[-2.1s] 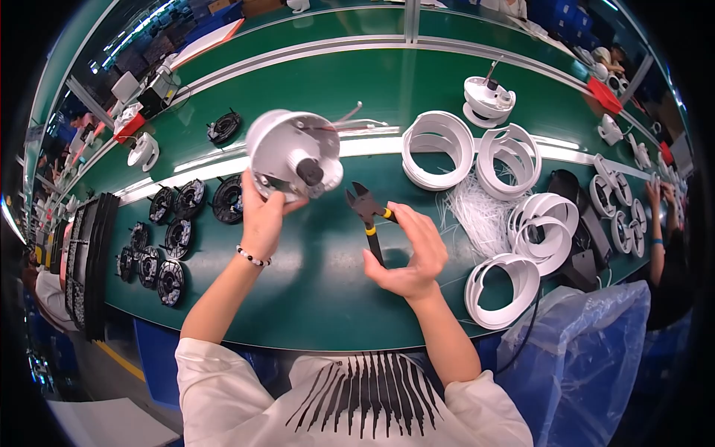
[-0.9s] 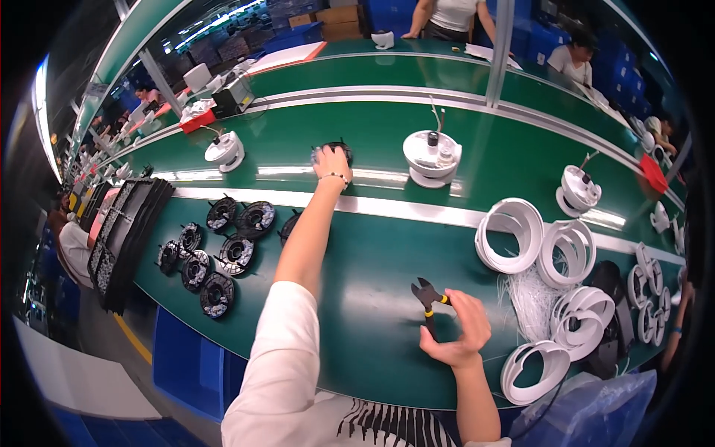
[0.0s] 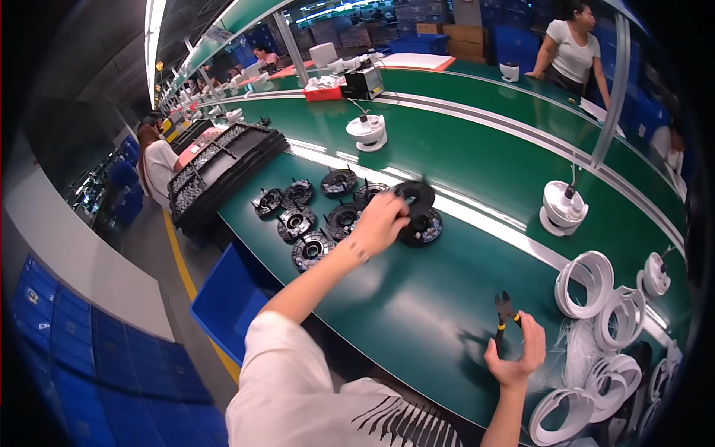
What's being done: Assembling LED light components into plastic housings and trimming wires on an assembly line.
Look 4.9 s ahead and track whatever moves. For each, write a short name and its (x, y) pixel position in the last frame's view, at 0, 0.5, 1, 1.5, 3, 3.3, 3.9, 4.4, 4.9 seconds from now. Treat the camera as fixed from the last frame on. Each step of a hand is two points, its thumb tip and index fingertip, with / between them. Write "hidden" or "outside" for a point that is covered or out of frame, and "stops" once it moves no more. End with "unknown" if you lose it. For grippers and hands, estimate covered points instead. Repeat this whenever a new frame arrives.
black and yellow wire cutters: (505, 315) (491, 320) (497, 319) (508, 314) (539, 296) (536, 297) (541, 298) (533, 297) (503, 303)
white dome housing with wires: (366, 131) (366, 131) (366, 131) (390, 132) (558, 281) (563, 280) (570, 249) (523, 185) (561, 206)
black LED disc: (413, 199) (356, 254) stops
left hand: (407, 221)/(404, 213) (347, 275)/(344, 270) (402, 167)/(398, 162) (391, 137)/(393, 136) (477, 276)/(494, 240) (478, 274)/(495, 240) (481, 237)/(490, 210) (496, 179)/(498, 179) (447, 200)/(457, 183)
right hand: (498, 341)/(523, 314) (488, 342)/(511, 316) (493, 340)/(517, 313) (501, 336)/(528, 313) (524, 323)/(555, 306) (520, 324)/(548, 306) (521, 323)/(554, 307) (516, 323)/(547, 305) (495, 330)/(515, 308)

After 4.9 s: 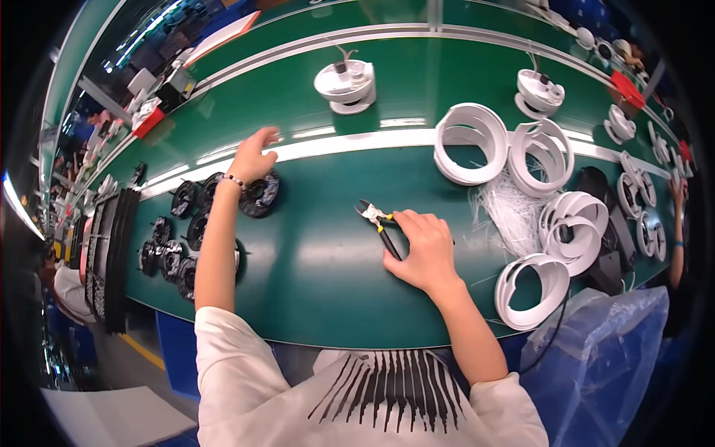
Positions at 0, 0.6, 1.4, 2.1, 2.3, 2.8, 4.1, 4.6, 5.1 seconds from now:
black and yellow wire cutters: (380, 220) (409, 226) stops
black LED disc: (259, 193) (273, 195) (326, 217) (318, 234) (319, 239) (318, 243) (311, 248) (297, 222) (327, 102)
white plastic ring housing: (532, 291) (532, 291) (384, 229) (329, 230) (324, 234) (330, 238) (308, 249) (295, 219) (326, 102)
left hand: (274, 153)/(276, 130) (258, 189)/(254, 175) (318, 216)/(318, 205) (302, 217)/(345, 211) (305, 221)/(343, 215) (311, 214)/(353, 213) (295, 218)/(344, 219) (287, 203)/(329, 195) (330, 103)/(336, 101)
right hand: (392, 249)/(399, 216) (437, 312)/(457, 296) (378, 282)/(428, 175) (332, 291)/(351, 192) (335, 298)/(341, 199) (347, 296)/(346, 193) (333, 297)/(333, 206) (321, 284)/(339, 204) (495, 329)/(508, 316)

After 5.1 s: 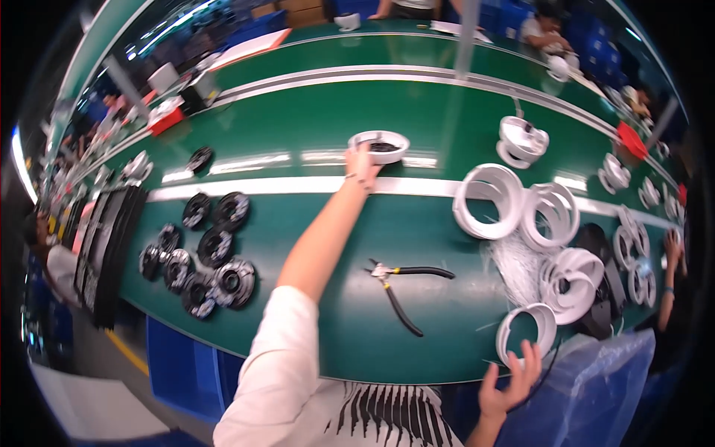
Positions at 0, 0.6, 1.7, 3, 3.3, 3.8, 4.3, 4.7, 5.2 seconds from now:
black LED disc: (380, 146) (550, 174) stops
black LED disc: (231, 210) (233, 213) (307, 227) (332, 268) (334, 268) (336, 263) (332, 262) (360, 244) (387, 150)
white plastic ring housing: (379, 146) (551, 172) stops
white plastic ring housing: (526, 334) (523, 330) (401, 289) (331, 267) (330, 267) (331, 261) (327, 262) (361, 243) (388, 150)
left hand: (363, 141)/(367, 140) (245, 193)/(230, 177) (306, 202)/(304, 194) (317, 237)/(361, 238) (306, 230)/(366, 239) (314, 249)/(363, 239) (314, 256)/(355, 227) (330, 227)/(355, 216) (362, 146)/(360, 141)
right hand: (497, 365)/(510, 353) (510, 355)/(515, 354) (382, 315)/(391, 278) (334, 314)/(366, 234) (334, 317)/(367, 235) (330, 308)/(380, 227) (321, 305)/(380, 235) (337, 292)/(391, 231) (352, 289)/(375, 246)

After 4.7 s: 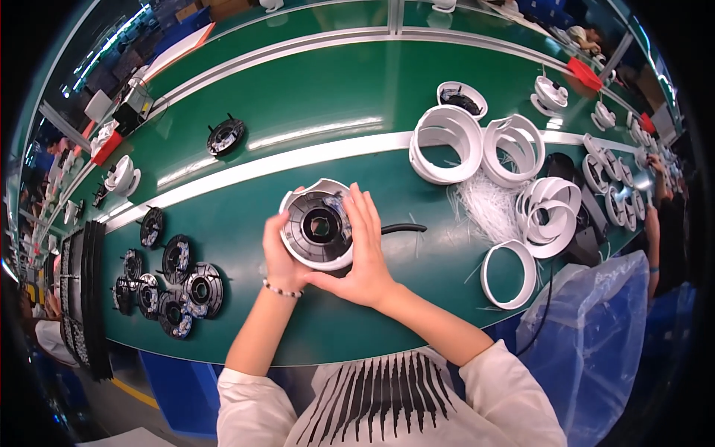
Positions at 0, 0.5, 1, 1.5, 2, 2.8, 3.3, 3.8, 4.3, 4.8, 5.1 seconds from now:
black LED disc: (320, 226) (328, 109) (397, 108) stops
black LED disc: (226, 136) (226, 136) (252, 124) (265, 143) (286, 196) (324, 235) (305, 244) (307, 247) (305, 244) (343, 235) (421, 167)
white plastic ring housing: (320, 226) (330, 107) (397, 107) stops
white plastic ring housing: (508, 274) (508, 274) (508, 274) (508, 274) (509, 275) (334, 228) (312, 242) (309, 247) (306, 246) (338, 235) (403, 165)
left hand: (284, 209)/(308, 190) (301, 115)/(298, 110) (232, 134)/(217, 135) (243, 157)/(244, 153) (267, 216)/(255, 197) (347, 278)/(319, 208) (271, 215)/(327, 204) (280, 220)/(324, 209) (269, 231)/(323, 217) (284, 253)/(319, 206) (299, 164)/(331, 155)
right hand: (309, 278)/(351, 198) (325, 271)/(337, 219) (327, 269)/(331, 227) (450, 303)/(473, 275) (480, 302)/(532, 256) (329, 275)/(373, 188) (327, 290)/(340, 195) (322, 293)/(324, 203) (313, 287)/(332, 201) (305, 290)/(342, 197) (339, 253)/(381, 198)

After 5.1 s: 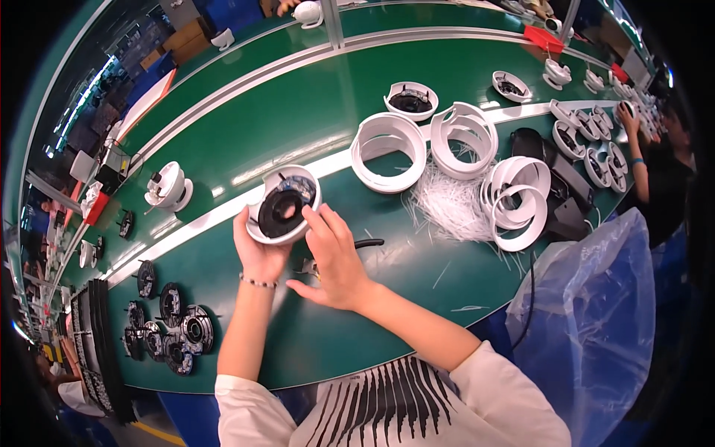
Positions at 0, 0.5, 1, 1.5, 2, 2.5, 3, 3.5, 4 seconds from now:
black LED disc: (197, 330) (197, 330) (194, 334) (192, 339) (200, 318) (195, 252) (241, 264) (244, 288) (232, 304)
black LED disc: (285, 207) (271, 147) (238, 171) stops
white plastic ring housing: (284, 205) (271, 144) (238, 169) stops
white plastic ring housing: (389, 152) (389, 152) (383, 147) (303, 212) (298, 268) (290, 269) (259, 256) (244, 284) (228, 306)
left hand: (244, 207)/(273, 191) (253, 146)/(248, 156) (161, 246)/(159, 236) (193, 344)/(186, 313) (198, 316)/(186, 307) (189, 251)/(190, 238) (243, 268)/(244, 255) (217, 283)/(255, 262) (214, 275)/(247, 259)
right hand: (294, 282)/(306, 228) (314, 249)/(312, 208) (378, 185)/(378, 178) (313, 254)/(306, 247) (303, 301)/(299, 289) (300, 303)/(286, 239) (264, 291)/(286, 203) (256, 319)/(268, 230) (250, 340)/(243, 258)

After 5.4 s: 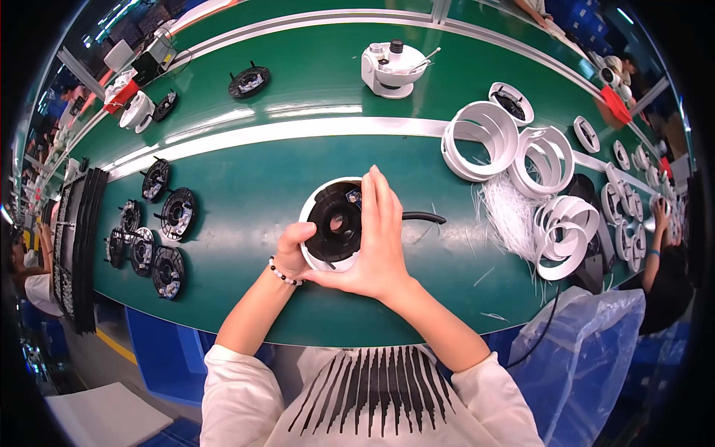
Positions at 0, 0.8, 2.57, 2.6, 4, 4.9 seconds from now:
black LED disc: (337, 222) (333, 180) (419, 76) stops
black LED disc: (249, 82) (249, 82) (273, 133) (269, 138) (330, 218) (317, 220)
white plastic ring housing: (336, 223) (334, 178) (419, 75) stops
white plastic ring housing: (480, 140) (480, 140) (391, 192) (389, 194) (346, 205) (326, 219)
left hand: (307, 224)/(352, 201) (287, 155)/(323, 155) (275, 155)/(274, 146) (273, 162)/(271, 153) (327, 247)/(346, 187) (298, 216)/(339, 188)
right hand: (313, 269)/(373, 176) (377, 202)/(430, 150) (368, 228)/(371, 212) (367, 229)/(371, 211) (322, 248)/(372, 163) (305, 263)/(358, 172)

